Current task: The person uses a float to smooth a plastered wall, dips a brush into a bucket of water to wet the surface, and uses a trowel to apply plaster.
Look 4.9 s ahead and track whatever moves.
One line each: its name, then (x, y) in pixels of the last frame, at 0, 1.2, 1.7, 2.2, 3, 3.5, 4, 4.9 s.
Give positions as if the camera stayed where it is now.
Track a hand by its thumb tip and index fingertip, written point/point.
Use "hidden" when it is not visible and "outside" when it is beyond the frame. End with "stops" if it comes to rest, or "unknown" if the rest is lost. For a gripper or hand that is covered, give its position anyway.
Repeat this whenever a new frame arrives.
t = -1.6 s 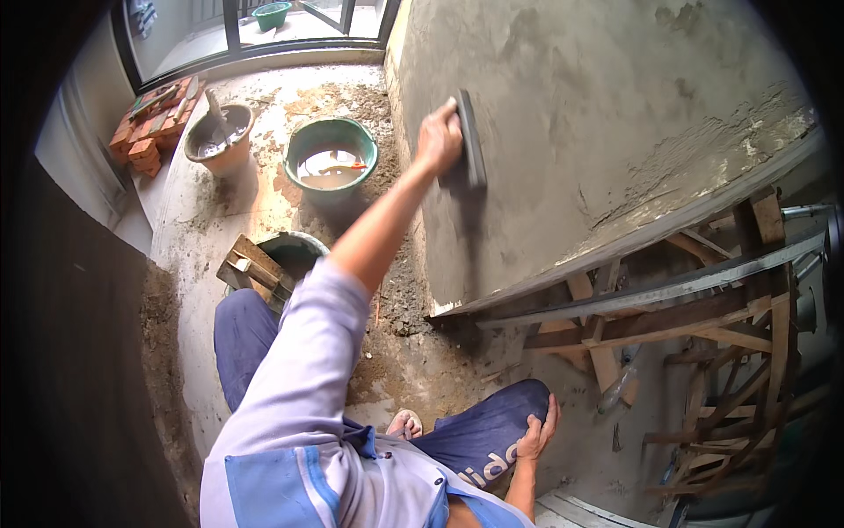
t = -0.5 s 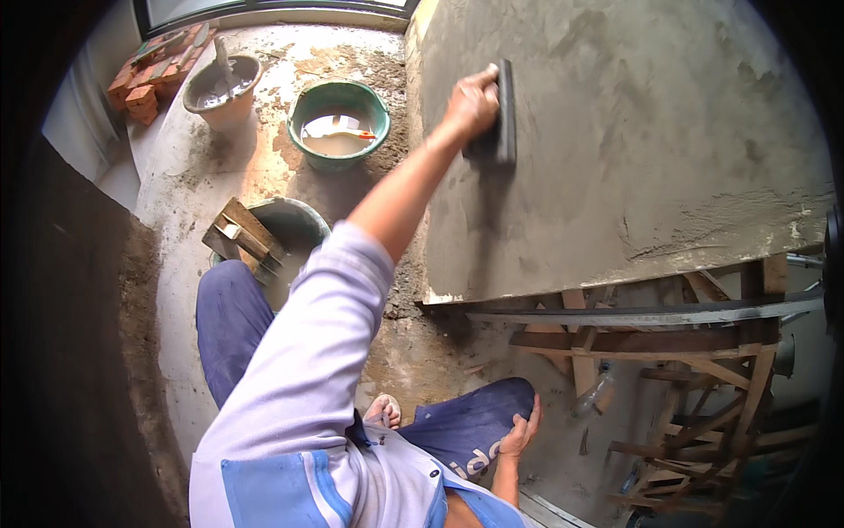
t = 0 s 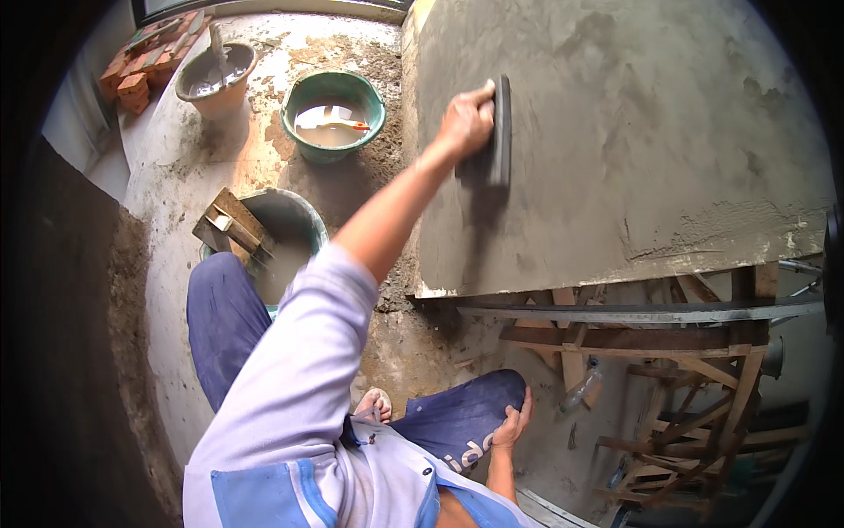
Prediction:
black plastering float: (497, 133) (520, 196) (509, 173) (522, 222) (470, 174) (479, 162) (458, 151) (273, 258)
left hand: (489, 98)/(495, 83) (511, 166)/(518, 138) (498, 141)/(506, 121) (516, 189)/(524, 163) (463, 154)/(462, 138) (468, 130)/(470, 122) (454, 122)/(454, 117) (292, 237)/(290, 244)

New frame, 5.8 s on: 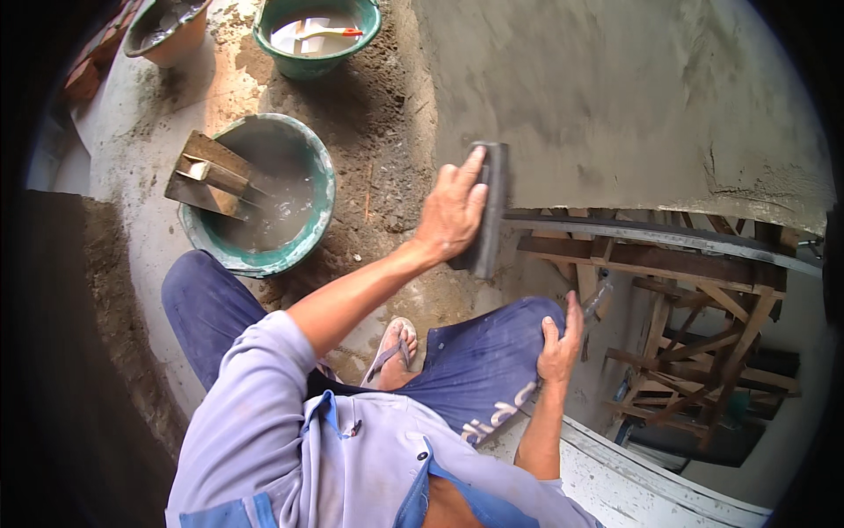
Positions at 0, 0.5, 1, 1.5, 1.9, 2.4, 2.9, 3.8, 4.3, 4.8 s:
black plastering float: (488, 210) (519, 188) (474, 189) (375, 74) (207, 235) (135, 248) (209, 224) (201, 239) (204, 226) (232, 218)
rectangular steel trowel with white handle: (211, 176) (211, 176) (211, 176) (211, 176) (211, 176) (210, 169) (207, 215) (174, 152) (264, 195) (297, 224)
left hand: (482, 190)/(477, 152) (511, 170)/(515, 133) (470, 164)/(468, 133) (401, 54)/(421, 49) (198, 226)/(213, 197) (113, 260)/(122, 237) (207, 210)/(221, 202) (185, 236)/(201, 228) (193, 202)/(204, 197) (232, 197)/(230, 178)
right hand: (551, 326)/(572, 296) (558, 286)/(579, 252) (535, 269)/(541, 235) (497, 287)/(482, 260) (440, 283)/(416, 265) (229, 180)/(233, 155) (233, 168)/(215, 138) (197, 186)/(186, 176) (282, 188)/(269, 176) (352, 217)/(318, 192)

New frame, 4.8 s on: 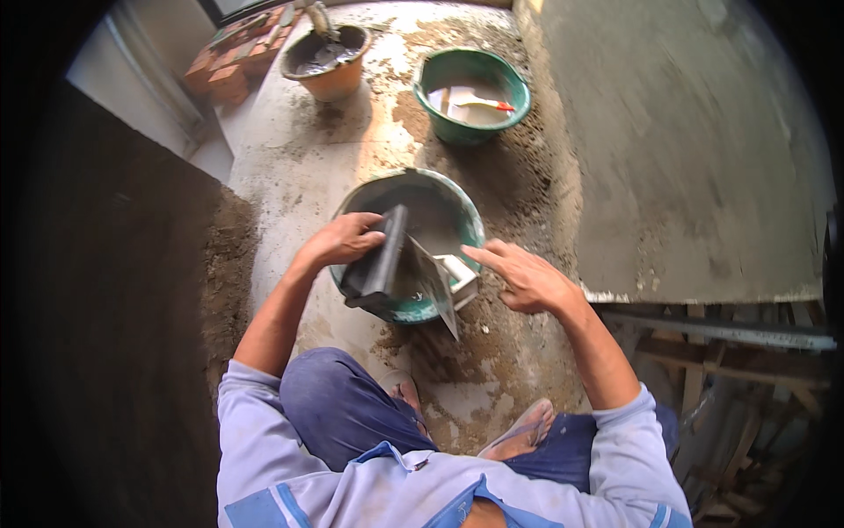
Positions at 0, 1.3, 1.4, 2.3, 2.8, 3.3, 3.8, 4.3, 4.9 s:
black plastering float: (380, 259) (396, 253) stops
orange plaster bucket: (327, 62) (327, 62) (332, 82) (313, 150) stops
pointed trowel with wooden handle: (327, 34) (327, 34) (332, 56) (307, 108) stops
paintbrush with red-tipped handle: (475, 102) (475, 102) (475, 102) (475, 102) (475, 102) (475, 102) (449, 111) (513, 168) (730, 299)
left hand: (386, 239)/(385, 222) (293, 112)/(320, 101) (282, 121)/(308, 115) (317, 259)/(318, 263) (298, 511)/(255, 420) (203, 411)/(207, 362) (177, 358)/(184, 311) (203, 373)/(208, 337) (224, 377)/(228, 345)
right hand: (499, 287)/(472, 257) (652, 497)/(682, 478) (656, 485)/(683, 461) (643, 431)/(641, 410) (476, 289)/(456, 287) (410, 166)/(408, 152) (457, 127)/(464, 129) (515, 175)/(501, 193) (738, 322)/(721, 341)

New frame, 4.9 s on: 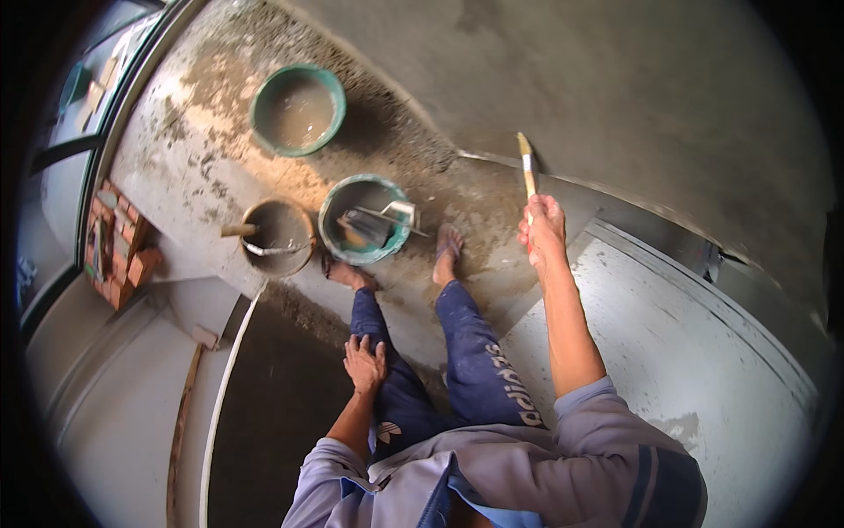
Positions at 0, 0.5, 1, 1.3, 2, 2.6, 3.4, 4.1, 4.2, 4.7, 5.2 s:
paintbrush with red-tipped handle: (529, 172) (758, 304) (778, 330) hidden hidden (535, 227) (517, 248) (482, 188) (496, 174) (322, 182) (323, 133)
left hand: (382, 345)/(365, 337) (361, 335)/(346, 325) (316, 299)/(306, 287) (322, 273)/(315, 264) (325, 319)/(322, 312) (384, 395)/(371, 386) (374, 376)/(355, 353) (280, 244)/(261, 222) (268, 251)/(254, 237) (286, 259)/(278, 256) (231, 234)/(214, 223)
right hand: (532, 192)/(529, 198) (752, 335)/(745, 320) (763, 346)/(758, 342) unknown

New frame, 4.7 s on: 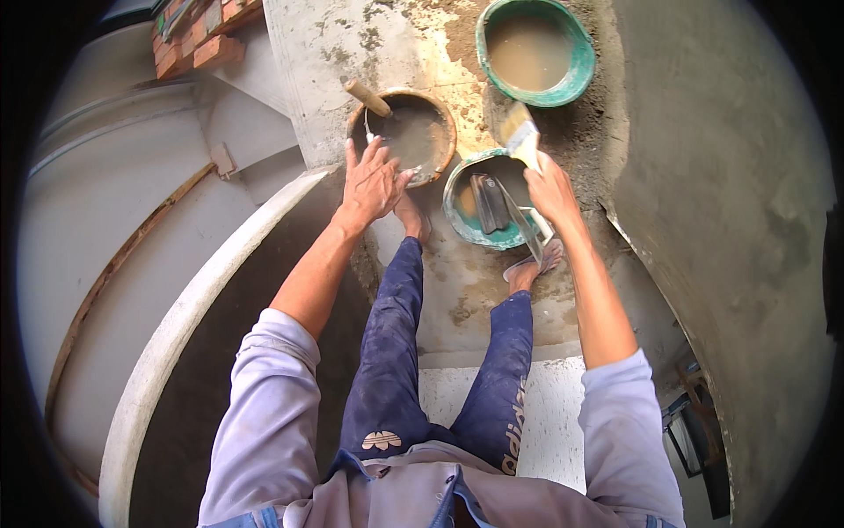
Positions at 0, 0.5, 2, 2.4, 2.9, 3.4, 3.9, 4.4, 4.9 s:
pointed trowel with wooden handle: (380, 107) (380, 107) (421, 165) (588, 251) (665, 294) (643, 232) (638, 262) (658, 330) (626, 234)
paintbrush with red-tipped handle: (525, 145) (541, 92) (550, 77) stops
left hand: (406, 174)/(397, 161) (361, 93)/(355, 67) (405, 342)/(393, 321) (416, 334)/(402, 318) (423, 328)/(405, 312) (420, 328)/(402, 312) (421, 326)/(403, 308) (420, 328)/(401, 310) (414, 324)/(396, 308)
right hand: (531, 171)/(530, 157) (548, 105)/(548, 102) (443, 210)/(451, 194) (559, 271)/(572, 263) (617, 319)/(621, 319) (599, 254)/(605, 256) (599, 286)/(604, 286) (603, 342)/(609, 339) (593, 260)/(599, 259)

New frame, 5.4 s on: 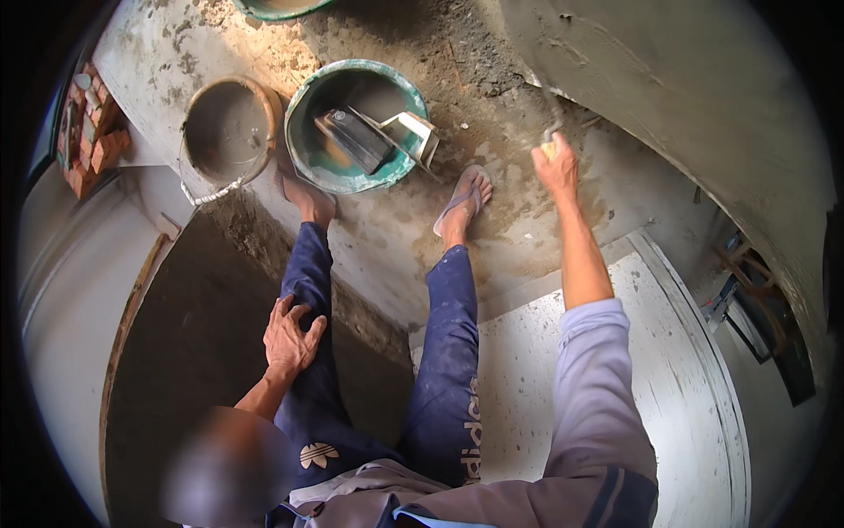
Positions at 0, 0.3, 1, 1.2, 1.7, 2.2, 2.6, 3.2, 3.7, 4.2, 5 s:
pointed trowel with wooden handle: (549, 100) (566, 124) (596, 137) (573, 150) (567, 162) (564, 95) (703, 210) (714, 254) (694, 178) (706, 369) (674, 395)
left hand: (321, 322)/(305, 311) (327, 327)/(310, 316) (328, 328)/(311, 316) (326, 328)/(310, 317) (329, 329)/(313, 319) (323, 323)/(308, 312) (322, 320)/(305, 301) (342, 376)/(306, 328) (286, 381)/(273, 341) (241, 399)/(231, 370) (300, 419)/(293, 392)
right hand: (537, 148)/(548, 146) (550, 180)/(561, 178) (563, 189)/(570, 188) (548, 193)/(555, 189) (536, 209)/(546, 206) (543, 159)/(555, 156) (646, 294)/(656, 295) (659, 332)/(670, 324) (633, 271)/(653, 252) (697, 390)/(717, 384) (631, 437)/(637, 424)

